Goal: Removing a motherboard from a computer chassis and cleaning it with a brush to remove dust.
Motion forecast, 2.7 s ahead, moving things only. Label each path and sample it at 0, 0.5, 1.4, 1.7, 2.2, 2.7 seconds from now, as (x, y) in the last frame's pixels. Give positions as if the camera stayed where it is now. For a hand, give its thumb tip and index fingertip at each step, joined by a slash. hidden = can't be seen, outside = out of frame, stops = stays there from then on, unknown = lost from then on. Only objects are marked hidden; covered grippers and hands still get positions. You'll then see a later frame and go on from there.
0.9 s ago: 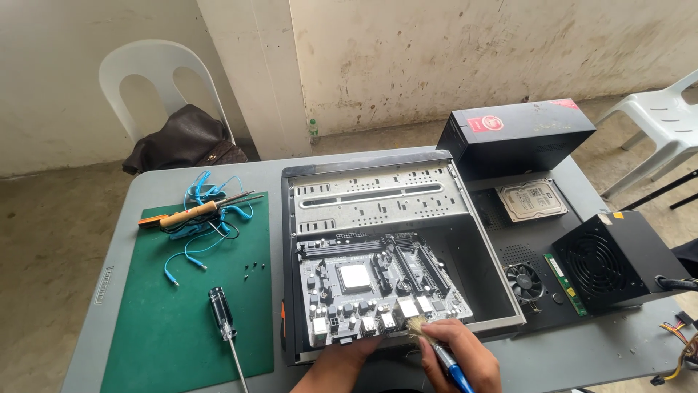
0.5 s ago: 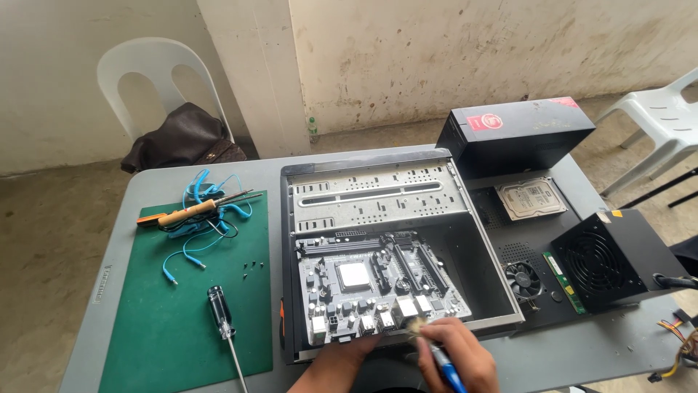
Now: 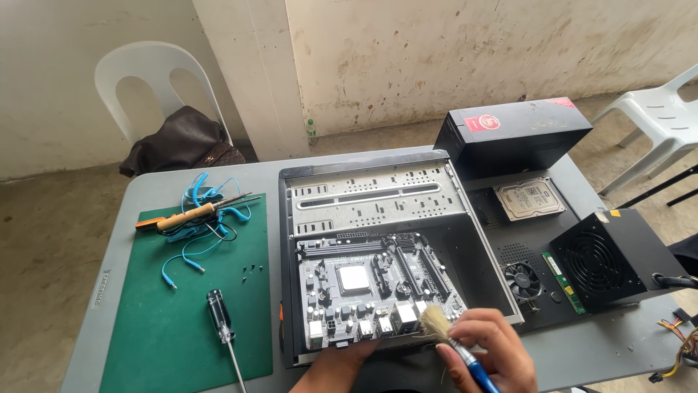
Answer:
paintbrush with blue and yellow handle: (467, 356) (432, 372) (502, 306) (508, 313) (539, 299) (545, 292)
left hand: (382, 389)/(385, 339) (377, 385)/(380, 340) (363, 353)/(353, 372) (358, 375)/(361, 366) (368, 349)/(354, 358) (368, 344)/(357, 359)
right hand: (437, 344)/(446, 337) (416, 359)/(425, 367) (472, 292)/(481, 310) (453, 302)/(458, 318) (484, 291)/(480, 308) (496, 277)/(493, 298)

